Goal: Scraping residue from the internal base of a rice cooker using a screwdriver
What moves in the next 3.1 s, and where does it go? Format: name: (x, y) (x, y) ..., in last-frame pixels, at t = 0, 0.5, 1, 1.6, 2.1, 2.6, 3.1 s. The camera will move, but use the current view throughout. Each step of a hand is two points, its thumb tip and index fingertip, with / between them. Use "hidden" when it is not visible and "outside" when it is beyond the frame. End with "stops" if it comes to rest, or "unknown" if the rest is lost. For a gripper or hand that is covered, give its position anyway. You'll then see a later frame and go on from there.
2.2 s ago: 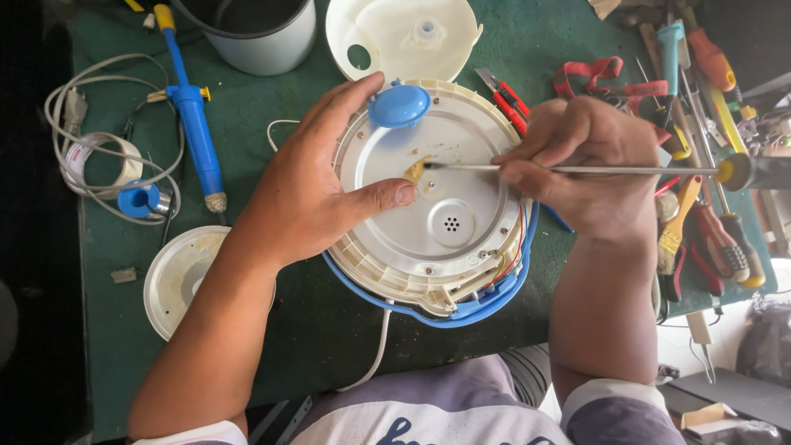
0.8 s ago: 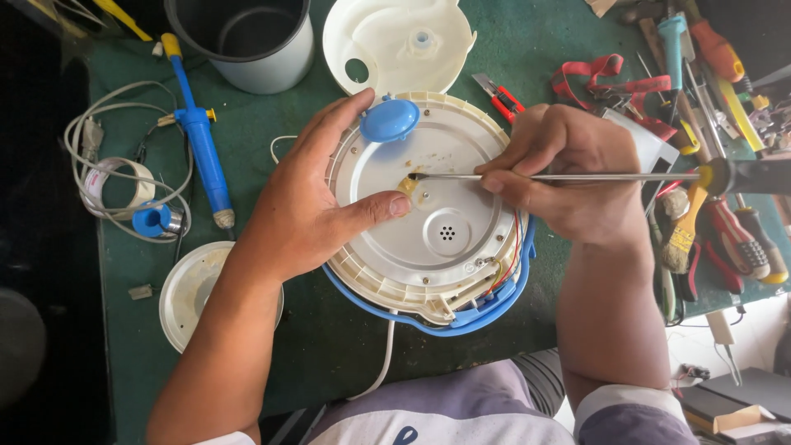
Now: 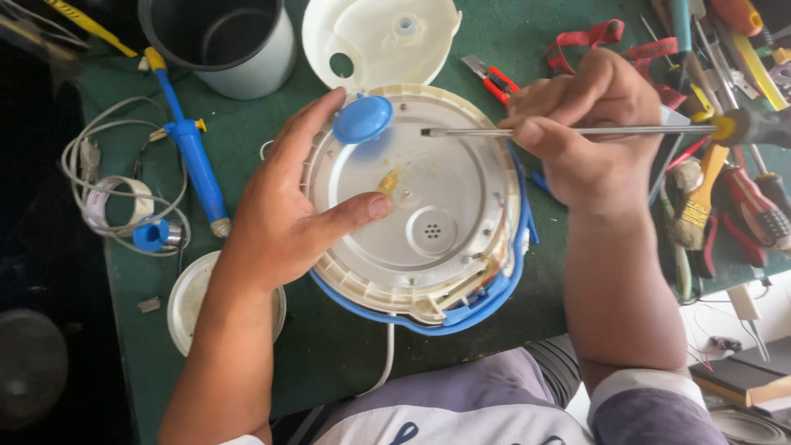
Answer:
long flathead screwdriver with black and yellow handle: (630, 130) (643, 160) (693, 171) (657, 165) (675, 161) stops
white and blue rice cooker: (418, 205) (422, 189) stops
right hand: (523, 128)/(573, 120) (561, 152)/(558, 159) (613, 167)/(611, 160) (537, 135)/(579, 137) stops

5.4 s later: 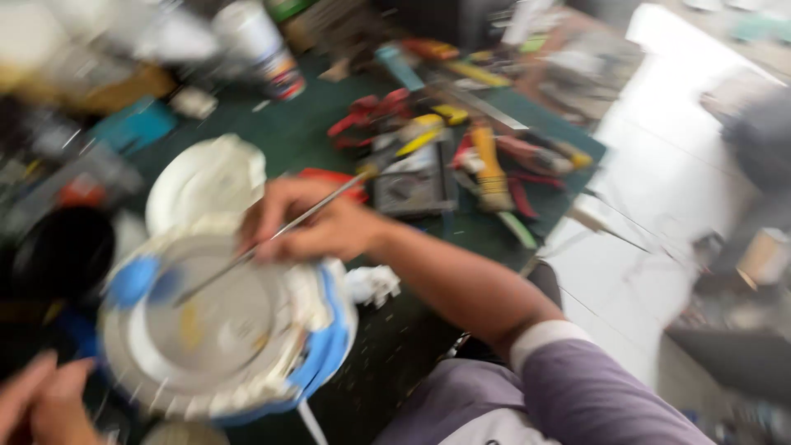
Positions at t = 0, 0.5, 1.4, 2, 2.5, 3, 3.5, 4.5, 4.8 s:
long flathead screwdriver with black and yellow handle: (324, 203) (344, 213) (303, 245) (302, 258) (312, 248) (317, 233) (321, 228) (316, 248) (318, 249)
white and blue rice cooker: (222, 321) (248, 285) (233, 305) stops
left hand: (71, 410)/(65, 364) (165, 307)/(85, 251) (140, 327)/(90, 274) (146, 328)/(90, 274) (152, 325)/(96, 271) (150, 326)/(95, 271) (147, 325)/(96, 269) (150, 326)/(93, 274) (150, 327)/(90, 276)
right hand: (262, 254)/(266, 242) (273, 240)/(291, 226) (243, 271)/(262, 256) (238, 280)/(252, 270) (243, 279)/(258, 266) (251, 266)/(265, 255) (250, 263)/(263, 251) (245, 280)/(266, 265) (246, 281)/(266, 266)

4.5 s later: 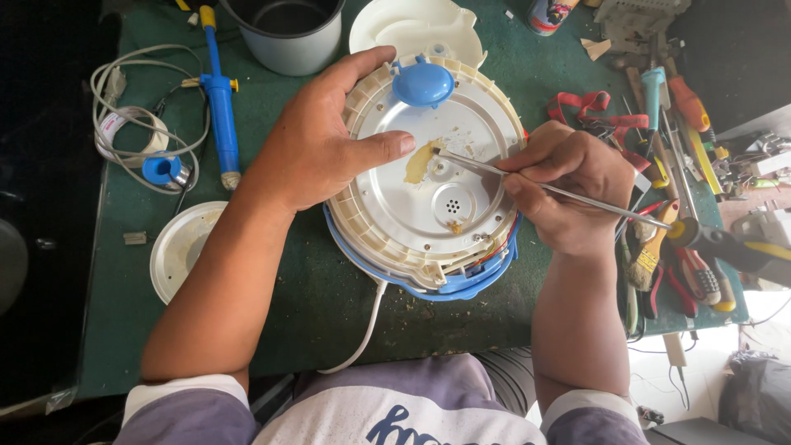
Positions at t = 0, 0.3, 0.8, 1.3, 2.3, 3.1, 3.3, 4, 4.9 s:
long flathead screwdriver with black and yellow handle: (624, 213) (621, 214) (624, 216) (629, 212) (652, 210) (626, 205) (613, 207) stops

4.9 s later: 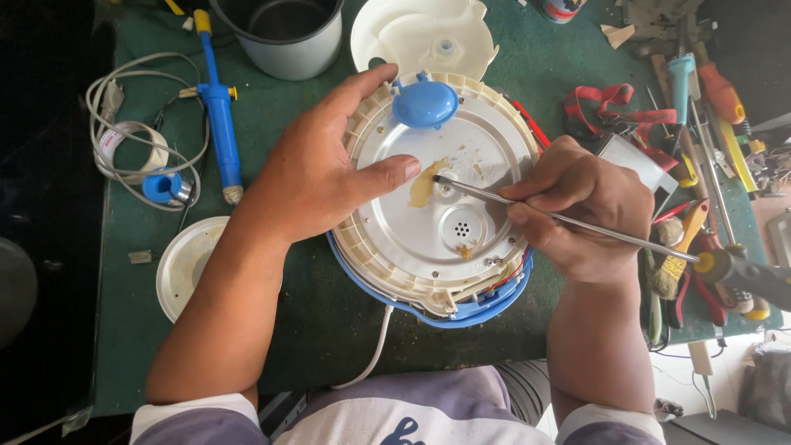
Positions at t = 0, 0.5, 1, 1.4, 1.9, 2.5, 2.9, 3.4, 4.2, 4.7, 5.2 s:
long flathead screwdriver with black and yellow handle: (637, 241) (637, 239) (646, 242) (640, 246) (640, 248) (634, 255) (646, 251) (638, 255) (638, 255) (630, 265) (624, 274)
right hand: (511, 209)/(544, 209) (516, 212)/(545, 210) (520, 212)/(549, 211) (512, 212)/(543, 213) (509, 213)/(540, 214) (510, 215)/(542, 220) (517, 218)/(551, 221) (510, 222)/(544, 225) (509, 224)/(543, 225) (502, 224)/(535, 228) (496, 217)/(532, 226)

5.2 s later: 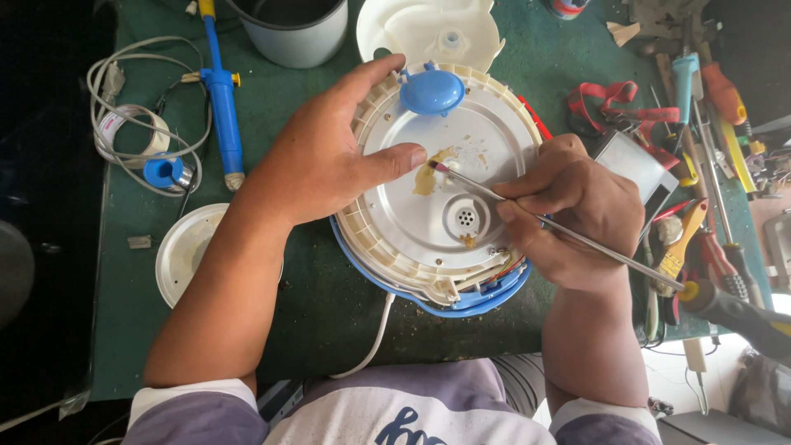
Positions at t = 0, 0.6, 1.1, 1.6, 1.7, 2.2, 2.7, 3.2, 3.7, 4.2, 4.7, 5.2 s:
long flathead screwdriver with black and yellow handle: (628, 261) (669, 260) (665, 252) (666, 249) (664, 242) (663, 249) (691, 259) (629, 250) (626, 258) (625, 261) (636, 261) (626, 269)
white and blue rice cooker: (439, 188) (459, 182) (474, 184) (476, 182) (483, 183) (496, 182) (518, 184) (436, 184) stops
left hand: (418, 155)/(399, 57) (421, 150)/(407, 56) (425, 151)/(415, 56) (427, 149)/(413, 54) (425, 148)/(410, 60) (427, 152)/(432, 53) (452, 140)/(447, 56) (421, 147)/(404, 53) (414, 148)/(401, 51) (415, 149)/(400, 51) stops
right hand: (502, 203)/(537, 213) (531, 201)/(546, 207) (533, 202)/(555, 207) (541, 203)/(558, 208) (550, 193)/(574, 202) (586, 221)/(589, 222) (608, 238)/(573, 217) (506, 203)/(537, 207) (501, 212)/(532, 211) (497, 211)/(525, 213) (503, 207)/(533, 215) (494, 212)/(525, 215)

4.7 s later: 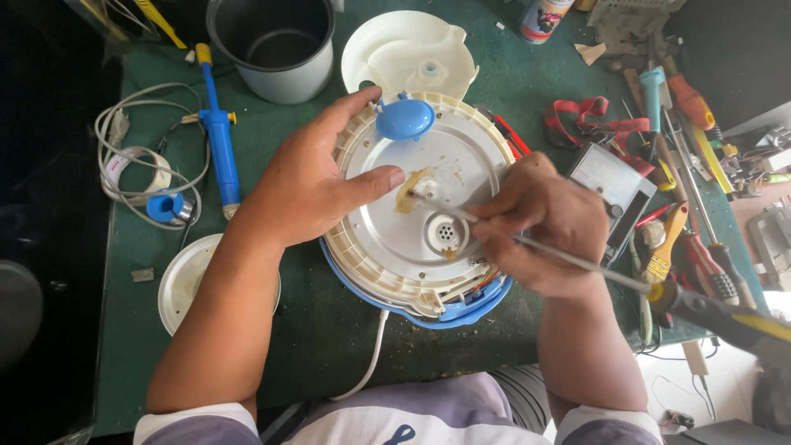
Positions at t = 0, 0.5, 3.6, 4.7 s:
long flathead screwdriver with black and yellow handle: (606, 272) (597, 280) (647, 239) (624, 220)
white and blue rice cooker: (418, 206) (416, 207) (577, 229) (439, 210)
right hand: (479, 228)/(508, 233) (472, 232)/(500, 233) (594, 228)/(585, 228) (527, 191)/(554, 190)

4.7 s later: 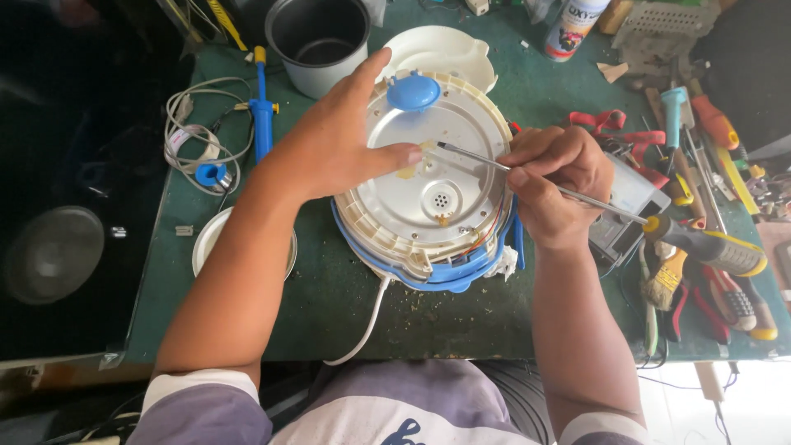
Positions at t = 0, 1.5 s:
left hand: (418, 158)/(384, 52) (467, 328)/(449, 183)

